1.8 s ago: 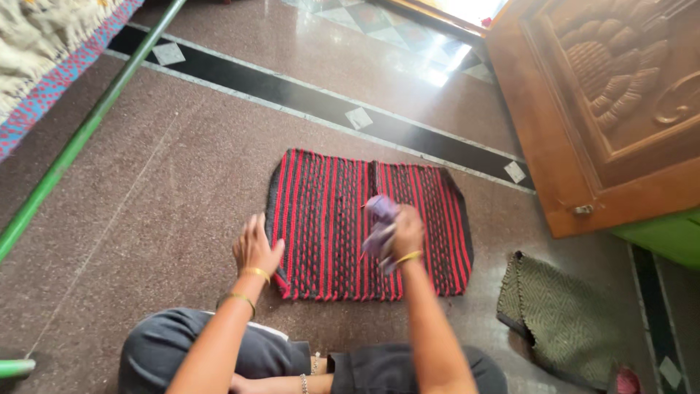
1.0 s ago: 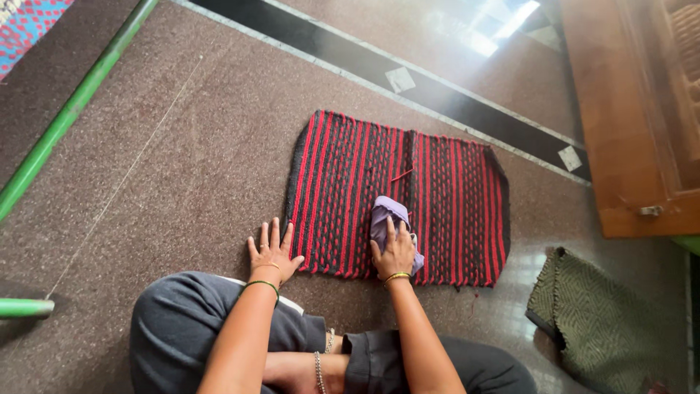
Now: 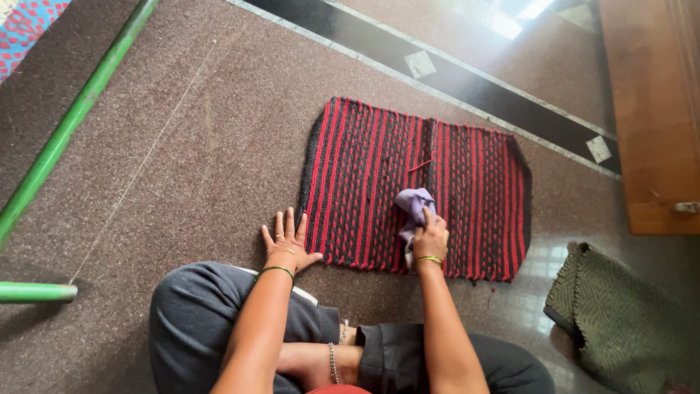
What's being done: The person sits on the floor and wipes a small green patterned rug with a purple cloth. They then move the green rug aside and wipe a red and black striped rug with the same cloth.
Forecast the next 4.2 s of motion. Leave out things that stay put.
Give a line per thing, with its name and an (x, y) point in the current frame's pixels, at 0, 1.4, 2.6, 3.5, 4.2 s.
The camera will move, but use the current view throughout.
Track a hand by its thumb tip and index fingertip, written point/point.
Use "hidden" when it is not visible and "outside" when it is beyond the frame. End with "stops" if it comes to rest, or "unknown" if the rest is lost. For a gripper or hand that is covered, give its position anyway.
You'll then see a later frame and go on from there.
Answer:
purple cloth: (415, 213) (344, 217) (383, 152) (339, 141) (349, 131)
right hand: (419, 228)/(424, 207) (355, 229)/(345, 216) (374, 169)/(396, 143) (350, 152)/(347, 136) (357, 145)/(359, 123)

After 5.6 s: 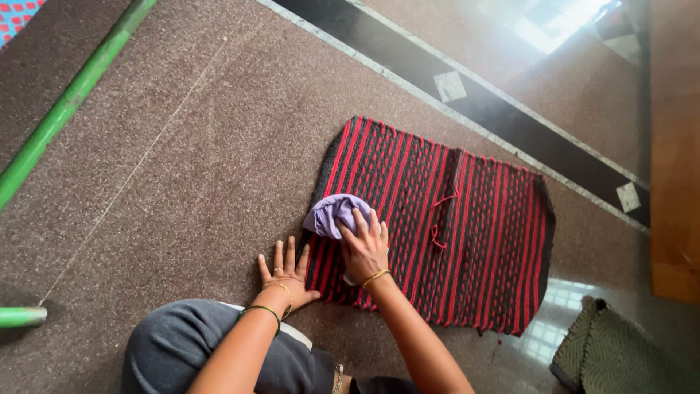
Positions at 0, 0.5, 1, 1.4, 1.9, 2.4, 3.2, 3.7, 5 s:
purple cloth: (338, 216) (440, 187) (337, 235) (426, 237) (325, 263) (453, 252) (331, 229) (471, 204) (331, 183)
red and black striped rug: (430, 228) (430, 228) (430, 228) (430, 228) (430, 228) (430, 228) (409, 226) hidden (410, 225)
left hand: (319, 296)/(305, 245) (319, 297)/(305, 243) (318, 296)/(304, 243) (319, 298)/(304, 244) (318, 296)/(304, 247) (319, 300)/(304, 245) (348, 288)/(326, 235) unknown
right hand: (346, 235)/(341, 218) (445, 204)/(448, 189) (341, 258)/(340, 239) (438, 258)/(435, 247) (346, 285)/(337, 273) (449, 276)/(457, 257) (348, 254)/(344, 238) (470, 221)/(477, 207) (347, 209)/(342, 194)

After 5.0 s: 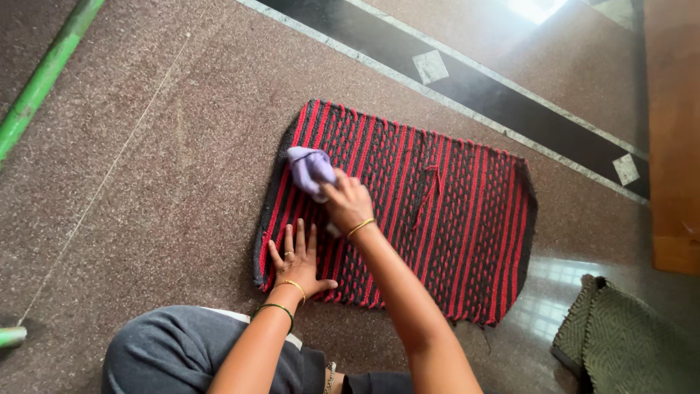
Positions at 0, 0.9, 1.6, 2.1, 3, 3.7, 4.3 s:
purple cloth: (312, 174) (372, 249) (320, 208) (374, 183) (386, 165) (354, 192) (416, 158)
red and black striped rug: (396, 213) (393, 209) (360, 187) stops
left hand: (335, 288)/(310, 224) (334, 282)/(309, 219) (319, 260)/(287, 227) (328, 268)/(287, 222) stops
right hand: (330, 200)/(323, 185) (391, 274)/(380, 256) (331, 238)/(325, 214) (390, 204)/(386, 195) (404, 188)/(394, 167) (374, 230)/(363, 219) (431, 180)/(426, 164)

